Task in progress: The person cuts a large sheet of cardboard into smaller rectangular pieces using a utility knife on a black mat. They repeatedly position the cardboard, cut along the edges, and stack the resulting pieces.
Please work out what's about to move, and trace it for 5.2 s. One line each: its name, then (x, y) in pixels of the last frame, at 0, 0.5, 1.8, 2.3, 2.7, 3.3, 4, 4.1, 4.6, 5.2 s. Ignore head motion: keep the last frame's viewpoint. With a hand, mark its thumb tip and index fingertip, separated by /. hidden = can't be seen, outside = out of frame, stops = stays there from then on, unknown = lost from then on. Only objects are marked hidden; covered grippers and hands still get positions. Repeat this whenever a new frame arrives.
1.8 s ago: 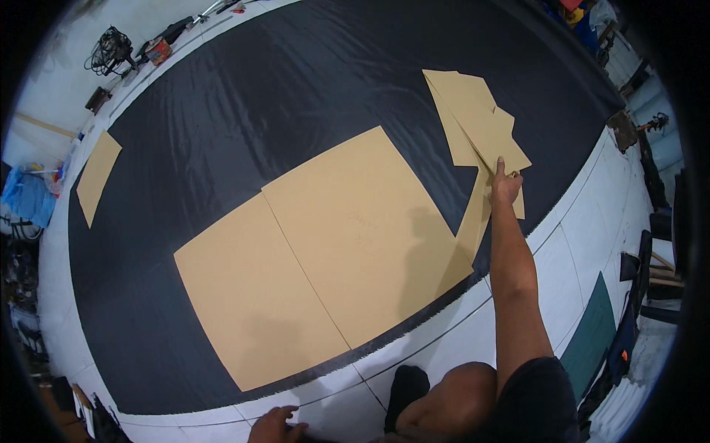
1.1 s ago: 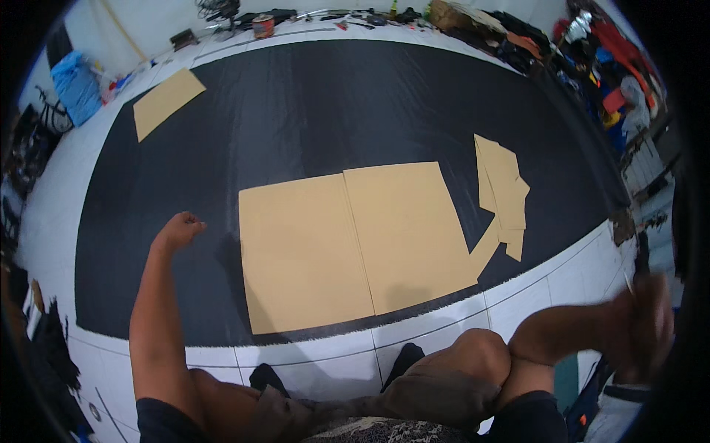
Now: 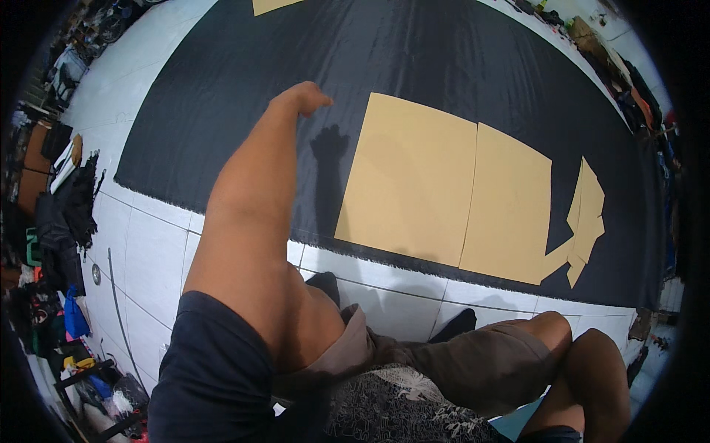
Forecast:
left hand: (331, 104)/(317, 101) (340, 107)/(326, 102) (338, 113)/(326, 110) (346, 112)/(331, 107) (336, 110)/(321, 105) (332, 112)/(319, 109) (330, 109)/(319, 107) (330, 109)/(318, 107) (337, 111)/(323, 106) (337, 113)/(324, 108)
right hand: outside outside (512, 201)/(522, 202) (510, 203)/(518, 200) (505, 201)/(513, 198) (506, 200)/(513, 196) (504, 200)/(511, 196) (504, 200)/(511, 195) (507, 202)/(514, 199) (507, 204)/(515, 202)

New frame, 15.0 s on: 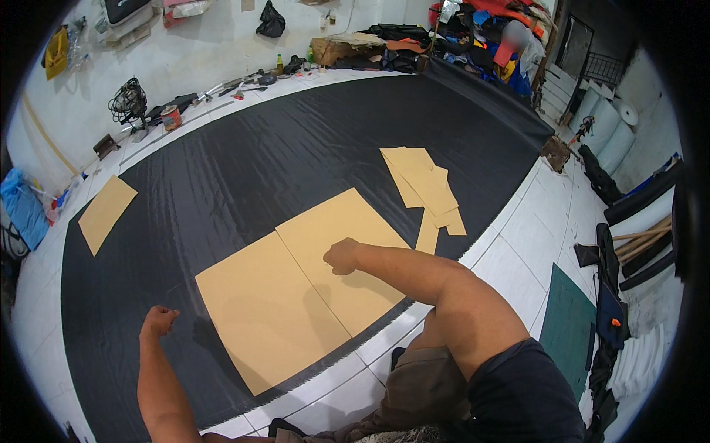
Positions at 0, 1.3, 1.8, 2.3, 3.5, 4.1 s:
small yellowish marking chalk: hidden hidden (301, 260) (259, 247) (265, 241) (256, 240)
left hand: (177, 313)/(171, 316) (154, 317)/(154, 308) (164, 289)/(165, 270) (251, 247)/(242, 219) (253, 248)/(247, 217) (250, 243)/(242, 227)
right hand: (338, 271)/(336, 263) (331, 265)/(329, 264) (312, 265)/(311, 261) (261, 254)/(262, 251) (269, 248)/(271, 243) (258, 233)/(252, 237)

